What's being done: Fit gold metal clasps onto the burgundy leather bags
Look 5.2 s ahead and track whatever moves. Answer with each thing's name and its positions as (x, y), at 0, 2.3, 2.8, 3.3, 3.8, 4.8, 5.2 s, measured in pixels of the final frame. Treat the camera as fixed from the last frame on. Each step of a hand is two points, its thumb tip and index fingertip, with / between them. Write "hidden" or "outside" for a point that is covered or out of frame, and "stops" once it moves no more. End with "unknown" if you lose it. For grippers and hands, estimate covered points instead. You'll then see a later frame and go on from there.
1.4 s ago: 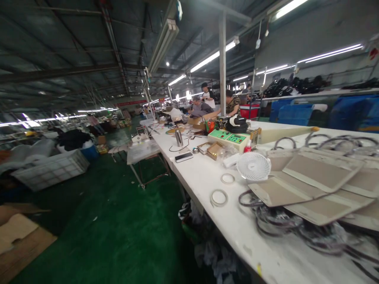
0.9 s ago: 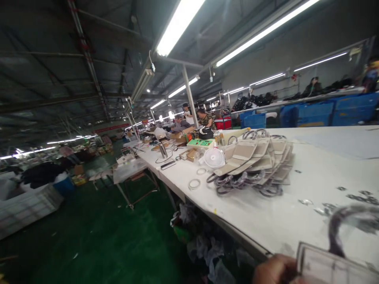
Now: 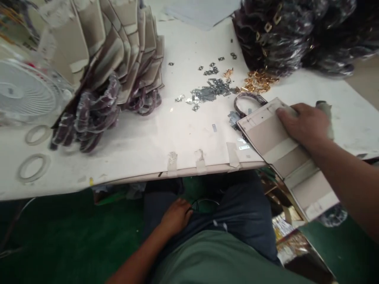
burgundy bag panel with beige lining: (290, 160) outside (363, 138) (374, 128) (365, 124) (372, 129) (366, 133)
pile of silver metal plates: (237, 130) (237, 130) (257, 127) (264, 124) (277, 119) (274, 116) (264, 118)
left hand: (193, 211)/(194, 210) (221, 177)/(226, 165) (252, 128)/(235, 109) (271, 134)/(265, 99) (306, 121)/(299, 99) (298, 142)/(296, 108) (224, 134)/(221, 114)
right hand: (280, 108)/(293, 115) outside (327, 98)/(336, 90) (341, 103)/(347, 97) (340, 103)/(341, 100) (339, 104)/(340, 102) (338, 106)/(337, 104)

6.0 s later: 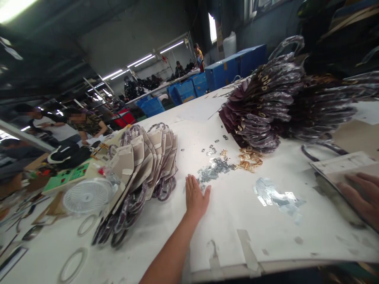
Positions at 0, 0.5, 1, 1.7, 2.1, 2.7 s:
pile of dark metal washers: (213, 170) (222, 157) (218, 161) stops
left hand: (209, 188)/(194, 177) (228, 157)/(215, 150) (219, 200)/(206, 185) (252, 211)/(254, 200) (253, 220)/(254, 208) (217, 228)/(239, 211)

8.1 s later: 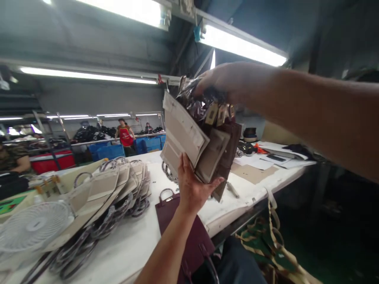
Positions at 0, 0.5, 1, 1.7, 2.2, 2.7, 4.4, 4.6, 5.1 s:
stack of burgundy leather bags: (200, 142) (172, 179) (196, 222) (187, 226) (189, 236) (192, 236) (205, 230) (206, 233) (202, 226)
left hand: (221, 179)/(186, 153) (159, 198)/(155, 173) (165, 214)/(178, 199) (164, 215)/(167, 212) (161, 231)/(159, 226) unknown

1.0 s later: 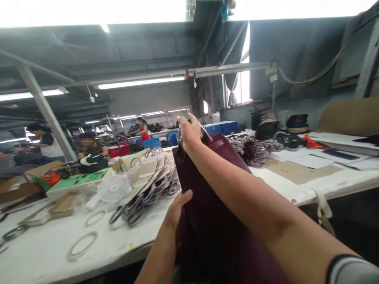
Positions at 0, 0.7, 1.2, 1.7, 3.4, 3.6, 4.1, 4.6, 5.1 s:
stack of burgundy leather bags: (216, 201) (210, 207) (212, 216) (215, 217) (228, 214) (229, 217) (225, 210) (223, 212) (222, 208)
left hand: (189, 189)/(201, 181) (191, 194)/(194, 193) (188, 206)/(187, 202) unknown
right hand: (178, 116)/(187, 112) (223, 179)/(224, 175) (223, 200)/(225, 191) (232, 211)/(232, 202) (251, 213)/(255, 206) (260, 222)/(265, 213) (260, 229)/(265, 220) unknown

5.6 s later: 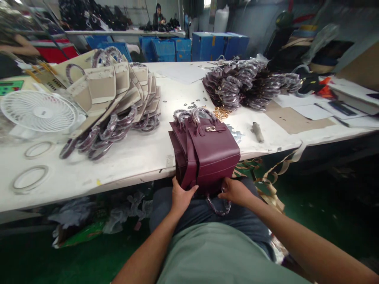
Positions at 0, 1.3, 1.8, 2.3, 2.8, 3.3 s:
stack of burgundy leather bags: (204, 154) (206, 158) (204, 161) (199, 152) (200, 153) (196, 156)
left hand: (197, 184)/(181, 174) (196, 192)/(182, 179) (188, 162)/(166, 150) (186, 158)/(169, 149) unknown
right hand: (221, 195)/(223, 188) (239, 158)/(248, 153) (221, 161)/(233, 147) (216, 152)/(223, 139) (217, 147)/(222, 138) (210, 146)/(214, 141)

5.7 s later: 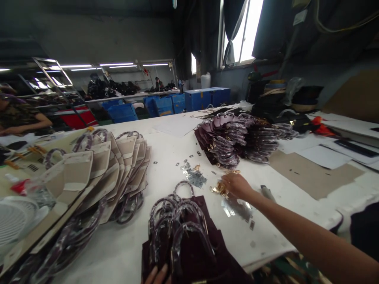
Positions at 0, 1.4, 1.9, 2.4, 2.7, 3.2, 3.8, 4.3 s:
stack of burgundy leather bags: hidden hidden hidden (192, 272) outside outside outside outside
pile of gold clasps: (224, 188) (233, 190) stops
gold metal clasp: hidden hidden (221, 166) (239, 194) outside outside outside outside
right hand: (223, 178)/(223, 181) (228, 175)/(227, 173) (223, 171)/(223, 172) (242, 197)/(240, 198) outside outside outside outside

